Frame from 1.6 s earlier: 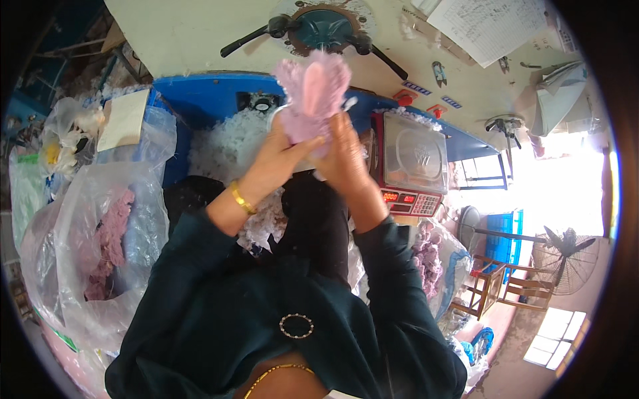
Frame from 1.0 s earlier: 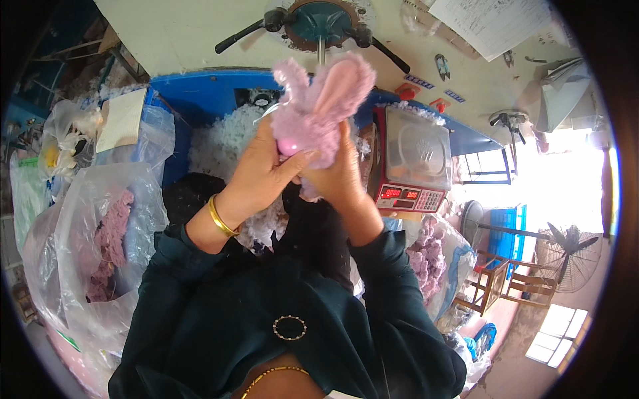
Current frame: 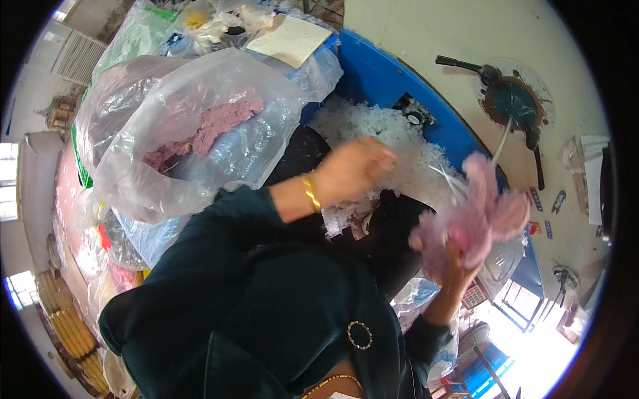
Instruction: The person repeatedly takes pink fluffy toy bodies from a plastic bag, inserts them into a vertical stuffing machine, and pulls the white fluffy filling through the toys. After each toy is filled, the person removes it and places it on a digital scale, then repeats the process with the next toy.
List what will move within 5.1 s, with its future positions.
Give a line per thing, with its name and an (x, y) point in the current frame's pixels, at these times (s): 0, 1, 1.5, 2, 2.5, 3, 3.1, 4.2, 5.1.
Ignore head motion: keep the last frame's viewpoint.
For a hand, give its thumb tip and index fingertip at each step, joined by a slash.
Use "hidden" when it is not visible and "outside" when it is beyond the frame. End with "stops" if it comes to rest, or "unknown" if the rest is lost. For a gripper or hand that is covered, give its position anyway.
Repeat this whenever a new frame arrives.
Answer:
pink plush bunny toy: (228, 118) (383, 204) (435, 191) (428, 215) (414, 216) (468, 197) (470, 185) (485, 191) (452, 201)
left hand: (375, 167)/(384, 151) (394, 213)/(416, 189) (428, 210)/(439, 197) (432, 220)/(439, 213) (416, 220)/(425, 203) (467, 178)/(475, 180) (469, 161)/(479, 168) (456, 186)/(470, 173) (458, 164)/(460, 172)
right hand: (453, 237)/(482, 218) (416, 229)/(423, 203) (437, 236)/(445, 208) (424, 252)/(431, 210) (414, 250)/(420, 216) (470, 212)/(484, 199) (476, 202)/(490, 190) (490, 169)/(493, 170) (470, 221)/(458, 196)

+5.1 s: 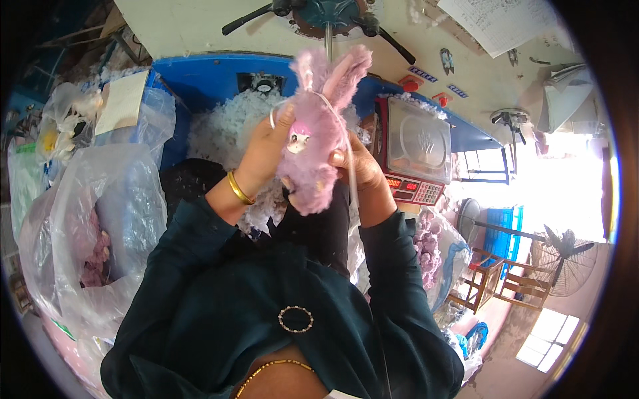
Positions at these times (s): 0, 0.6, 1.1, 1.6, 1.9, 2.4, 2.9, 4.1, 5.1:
pink plush bunny toy: (313, 140) (316, 81) (307, 115) (308, 109) (311, 80) (319, 80) (308, 90) (342, 97) (335, 89)
left hand: (289, 107)/(304, 109) (313, 94)/(311, 90) (318, 143)/(306, 131) (328, 145)/(328, 135) (320, 90)/(323, 84) (321, 121)/(322, 101) (323, 136)/(324, 101) (340, 88)/(351, 95) (335, 119)/(319, 86)
right hand: (331, 147)/(312, 132) (317, 74)/(331, 78) (317, 101)/(334, 107) (315, 81)/(327, 89) (315, 52)/(324, 62) (332, 96)/(336, 107) (331, 100)/(338, 109) (368, 87)/(357, 77) (309, 122)/(334, 87)

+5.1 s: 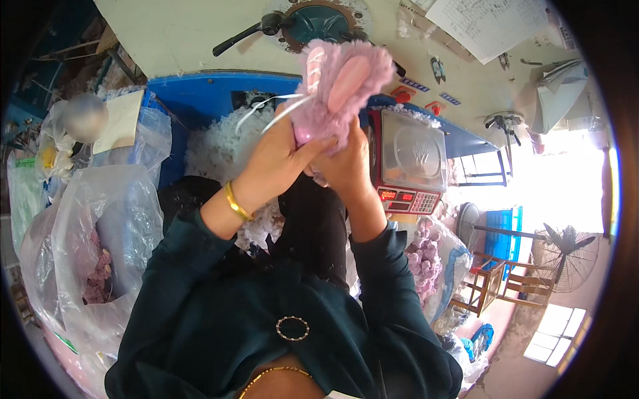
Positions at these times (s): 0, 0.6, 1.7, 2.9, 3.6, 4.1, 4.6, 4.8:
pink plush bunny toy: (327, 108) (326, 116) (403, 157) (370, 154) (325, 91) (348, 150) hidden hidden
pink plush bunny toy: hidden hidden hidden (106, 225) (120, 226) (120, 226) (135, 220) (175, 209)
left hand: (328, 139)/(312, 105) (326, 152)/(307, 110) (175, 198)/(179, 192) (147, 214)/(140, 209) (330, 119)/(326, 112) (255, 192)/(255, 180) (117, 209)/(120, 212) (161, 210)/(158, 204)
right hand: (303, 142)/(327, 106) (297, 155)/(319, 115) (396, 157)/(401, 147) (366, 179)/(376, 149) (326, 76)/(329, 61) (345, 159)/(366, 130) (360, 212)/(359, 194) (281, 216)/(273, 198)

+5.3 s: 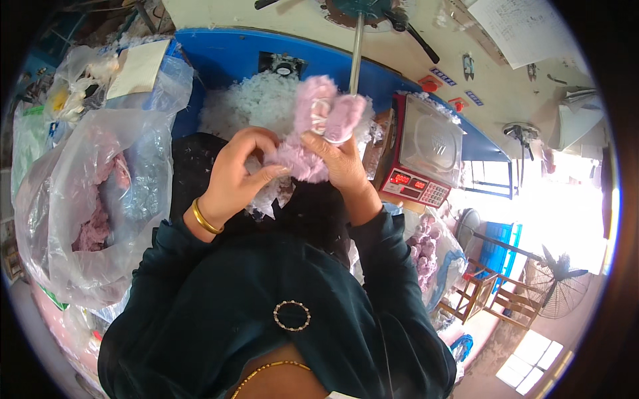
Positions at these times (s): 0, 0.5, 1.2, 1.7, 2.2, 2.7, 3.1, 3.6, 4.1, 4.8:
pink plush bunny toy: (315, 140) (336, 141) (343, 107) (340, 84) (367, 99) (353, 79) (330, 117) (325, 138) (324, 76) (339, 74)
left hand: (282, 168)/(277, 153) (313, 171)/(321, 149) (336, 95)/(337, 78) (336, 52)/(339, 59) (332, 101)/(331, 78) (347, 108)/(335, 81) (323, 91)/(329, 87) (329, 102)/(346, 106) (354, 109)/(347, 114) (341, 81)/(341, 96)
right hand: (298, 145)/(300, 124) (317, 180)/(317, 147) (359, 113)/(370, 96) (369, 28)/(378, 42) (360, 101)/(363, 87) (370, 34)/(373, 39) (374, 105)/(352, 99) (325, 164)/(346, 158) (337, 67)/(348, 70) (347, 43)/(357, 54)

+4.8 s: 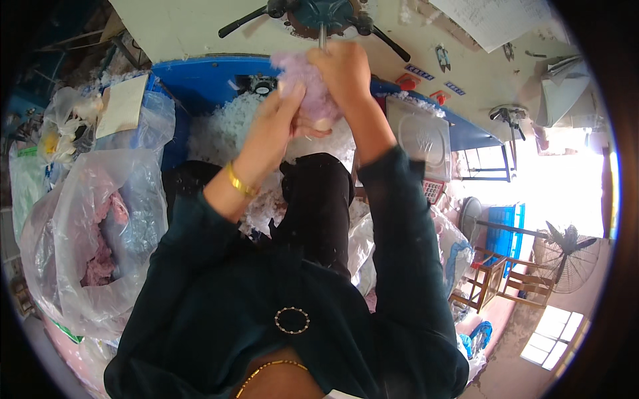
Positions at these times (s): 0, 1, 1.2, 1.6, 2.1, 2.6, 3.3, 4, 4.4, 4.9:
pink plush bunny toy: (308, 90) (310, 75) (302, 99) (312, 65) (307, 73) (303, 65) (309, 90) (313, 87) (300, 96) (315, 96)
left hand: (308, 98)/(312, 112) (315, 78)/(315, 82) (307, 111)/(318, 106) (326, 121)/(318, 103) (316, 109)/(318, 90) (317, 112)/(318, 98) (312, 95)/(317, 94) (316, 107)/(316, 89) (291, 111)/(292, 95) (315, 114)/(304, 89)
right hand: (311, 57)/(323, 66) (312, 41)/(320, 51) (311, 69)/(321, 80) (322, 79)/(330, 92) (322, 76)/(331, 84) (314, 61)/(324, 71) (306, 105)/(324, 75) (301, 109)/(325, 83) (290, 108)/(320, 85) (312, 83)/(317, 77)

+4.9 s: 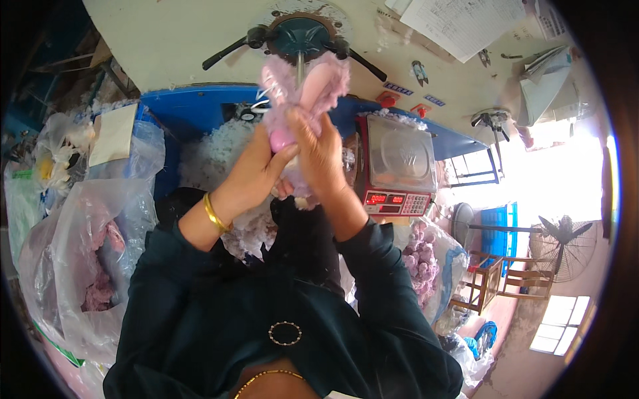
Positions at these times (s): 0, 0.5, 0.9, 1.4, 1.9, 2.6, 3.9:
pink plush bunny toy: (297, 125) (289, 104) (290, 154) (399, 161) (401, 159) (291, 130) (298, 92)
pink plush bunny toy: hidden hidden hidden hidden (101, 213) (197, 187) (218, 192)
left hand: (296, 143)/(286, 119) (282, 129)/(282, 109) (281, 173)/(281, 146) (149, 210)/(150, 209) (119, 219)/(113, 216) (189, 206)/(189, 195) (213, 192)/(220, 190)
right hand: (293, 113)/(298, 106) (276, 113)/(292, 111) (281, 187)/(304, 134) (408, 150)/(420, 149) (419, 140)/(430, 152) (278, 159)/(304, 118) (289, 82)/(305, 63)

